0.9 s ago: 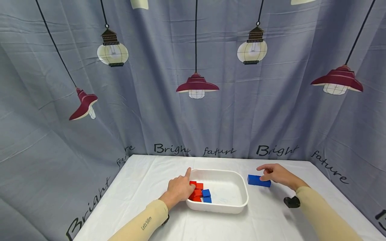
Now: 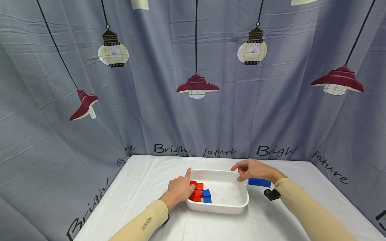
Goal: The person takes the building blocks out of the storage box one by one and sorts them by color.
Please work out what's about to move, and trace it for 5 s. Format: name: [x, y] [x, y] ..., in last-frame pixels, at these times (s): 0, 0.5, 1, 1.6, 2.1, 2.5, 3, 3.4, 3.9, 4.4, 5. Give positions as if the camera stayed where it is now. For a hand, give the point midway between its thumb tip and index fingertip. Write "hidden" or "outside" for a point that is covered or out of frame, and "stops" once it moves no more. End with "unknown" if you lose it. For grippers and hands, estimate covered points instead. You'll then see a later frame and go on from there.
blue cube block: [206, 193] [206, 193] [206, 193] [206, 193] [206, 193] [206, 193] [206, 193] [206, 192] [209, 188] [215, 181] [228, 171]
right hand: [240, 176] [227, 179] [217, 183] [211, 188] [213, 192] [213, 194] [213, 193] [212, 191] [215, 187] [220, 180] [233, 169]

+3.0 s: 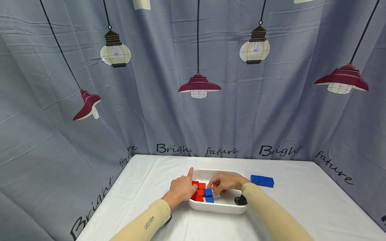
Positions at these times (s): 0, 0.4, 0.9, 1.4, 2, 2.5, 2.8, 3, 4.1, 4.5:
blue cube block: [208, 193] [208, 192] [211, 187] [217, 181] [231, 171] [247, 167] [257, 168] [263, 169] [279, 181] [278, 183]
right hand: [215, 193] [215, 191] [217, 187] [222, 180] [236, 169] [254, 166] [264, 167] [270, 168] [287, 180] [286, 182]

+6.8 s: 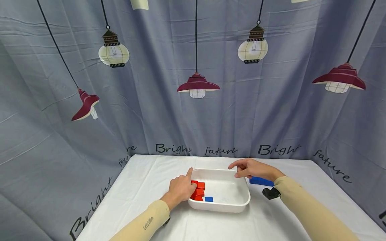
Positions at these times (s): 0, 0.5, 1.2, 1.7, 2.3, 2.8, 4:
right hand: [237, 173] [227, 181] [218, 188] [216, 195] [215, 200] [216, 197] [216, 193]

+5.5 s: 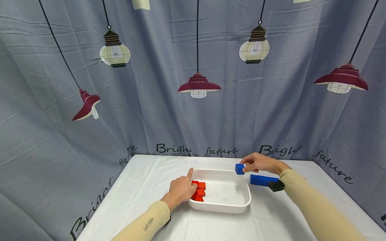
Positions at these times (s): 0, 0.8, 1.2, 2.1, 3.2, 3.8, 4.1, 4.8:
blue cube block: [240, 169] [266, 169] [278, 171] [287, 184] stops
right hand: [245, 168] [272, 169] [284, 171] [293, 183] [288, 176] [263, 168] [251, 168] [226, 173]

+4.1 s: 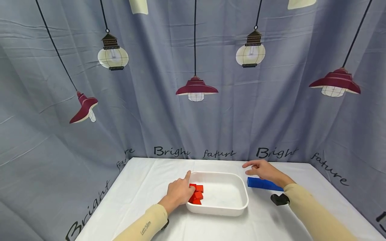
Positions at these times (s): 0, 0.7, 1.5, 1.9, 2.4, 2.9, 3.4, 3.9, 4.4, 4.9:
flat red square block: [200, 188] [200, 188] [200, 188] [200, 188] [200, 188] [200, 188] [206, 187] [214, 183] [225, 183] [238, 185]
right hand: [248, 170] [224, 175] [209, 185] [206, 188] [205, 190] [207, 190] [212, 189] [220, 185] [232, 184] [245, 186]

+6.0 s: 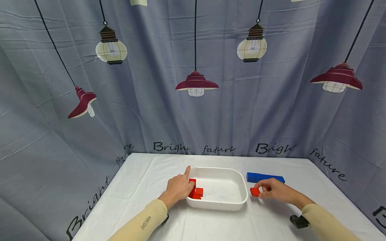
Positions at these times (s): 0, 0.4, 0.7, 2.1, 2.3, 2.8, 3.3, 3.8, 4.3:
right hand: [261, 193] [260, 199] [259, 200] [260, 199] [259, 195] [249, 181] [236, 175] [224, 176] [216, 178]

